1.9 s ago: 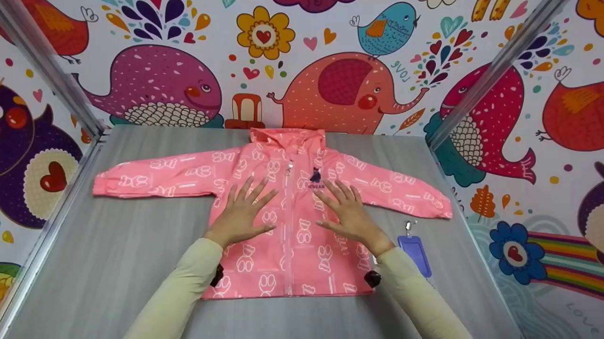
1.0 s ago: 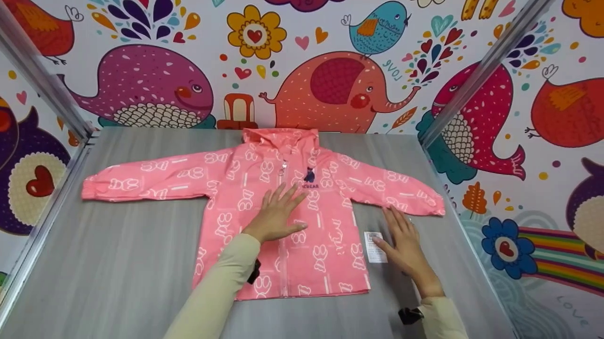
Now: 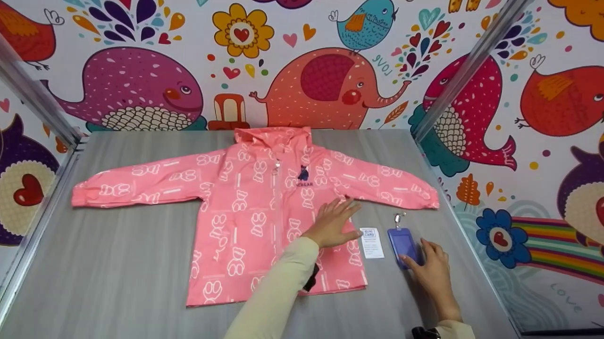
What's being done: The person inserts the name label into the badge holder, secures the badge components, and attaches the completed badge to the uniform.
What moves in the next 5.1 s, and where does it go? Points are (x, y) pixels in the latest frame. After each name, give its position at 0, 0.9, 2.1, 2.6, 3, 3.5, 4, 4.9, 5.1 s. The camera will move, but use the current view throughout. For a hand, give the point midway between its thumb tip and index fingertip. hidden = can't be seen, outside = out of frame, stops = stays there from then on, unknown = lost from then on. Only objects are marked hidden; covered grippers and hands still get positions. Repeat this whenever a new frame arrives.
blue badge holder frame: (403, 248) (404, 248) (403, 246) (397, 239) (382, 236) (367, 233) (349, 230) (310, 226) (303, 227)
blue badge holder back plate: (403, 249) (404, 249) (403, 247) (397, 240) (382, 237) (367, 234) (349, 231) (310, 227) (303, 228)
metal badge clip with clear strap: (398, 218) (398, 218) (394, 218) (390, 210) (375, 205) (358, 203) (340, 200) (299, 196) (292, 196)
left hand: (361, 223) (384, 242) (386, 235) (378, 230) (365, 224) (353, 221) (334, 217) (294, 218) (287, 219)
right hand: (413, 252) (416, 265) (419, 260) (413, 253) (397, 249) (380, 246) (362, 243) (323, 239) (317, 239)

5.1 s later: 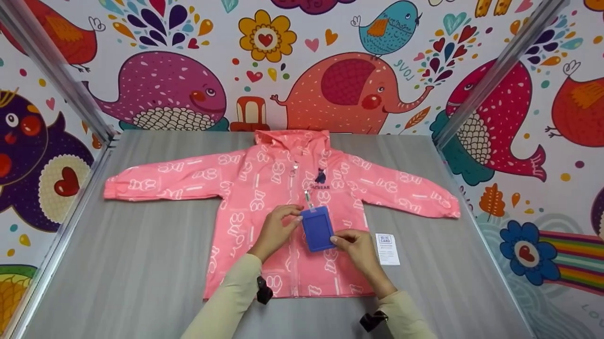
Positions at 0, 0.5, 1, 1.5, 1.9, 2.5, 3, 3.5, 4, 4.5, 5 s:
blue badge holder frame: (318, 229) (305, 227) (298, 229) (282, 228) (280, 223) (289, 226) (283, 230) (285, 231) (285, 231) (285, 228) (286, 221)
blue badge holder back plate: (318, 230) (305, 228) (298, 230) (282, 229) (285, 227) (290, 225) (284, 230) (285, 231) (285, 231) (285, 228) (286, 221)
metal badge clip with clear strap: (308, 198) (293, 198) (291, 197) (296, 199) (305, 206) (310, 214) (311, 213) (313, 217) (312, 218) (312, 215) (311, 213)
left hand: (302, 220) (291, 224) (286, 223) (282, 223) (284, 227) (292, 237) (291, 233) (293, 235) (292, 232) (293, 229) (295, 219)
right hand: (331, 241) (317, 238) (310, 241) (309, 223) (302, 216) (308, 217) (307, 219) (309, 224) (309, 223) (309, 220) (309, 216)

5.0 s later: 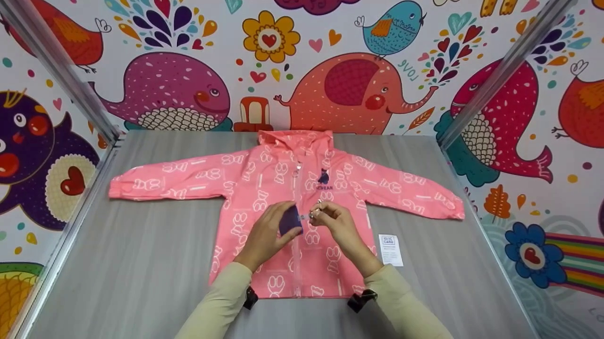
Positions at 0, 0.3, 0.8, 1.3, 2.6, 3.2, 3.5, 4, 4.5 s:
blue badge holder frame: (289, 221) (290, 218) (294, 220) (294, 219) hidden hidden (304, 218) stops
blue badge holder back plate: (289, 221) (290, 218) (294, 220) hidden hidden hidden hidden hidden (301, 218)

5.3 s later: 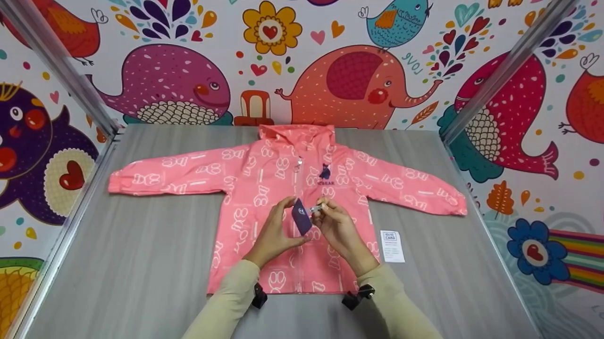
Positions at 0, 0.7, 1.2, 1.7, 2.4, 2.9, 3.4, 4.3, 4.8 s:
metal badge clip with clear strap: (317, 208) (321, 209) (326, 209) (330, 209) (334, 213) (332, 209) (330, 210) hidden hidden
left hand: (302, 222) (298, 224) (297, 222) (295, 224) (289, 230) stops
right hand: (319, 209) (324, 210) (329, 210) (334, 211) (338, 215) (334, 212) (335, 216) (327, 212) (308, 229)

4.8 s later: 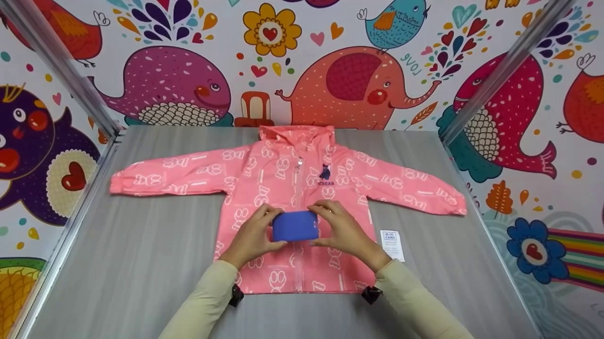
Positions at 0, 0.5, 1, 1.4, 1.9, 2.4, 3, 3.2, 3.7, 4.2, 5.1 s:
blue badge holder back plate: (295, 226) (296, 227) (296, 228) (297, 229) (297, 231) (300, 229) (302, 229) (302, 230) (302, 231) (304, 231) (308, 229)
right hand: (308, 229) (311, 232) (311, 232) (311, 233) (311, 234) (313, 233) (315, 234) (315, 234) (315, 236) (318, 235) (322, 235)

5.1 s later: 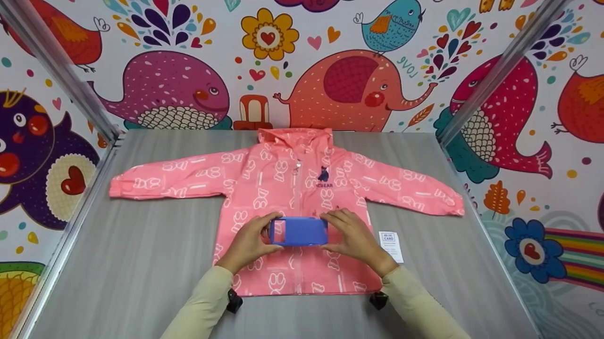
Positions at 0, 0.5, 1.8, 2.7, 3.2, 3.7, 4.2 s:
blue badge holder frame: (292, 232) (286, 231) (277, 229) (280, 229) stops
blue badge holder back plate: (307, 231) (314, 231) (324, 232) stops
left hand: (282, 235) (276, 235) (266, 235) (270, 234) stops
right hand: (321, 236) (327, 236) (337, 235) (334, 235) (334, 235) (337, 233) (359, 228)

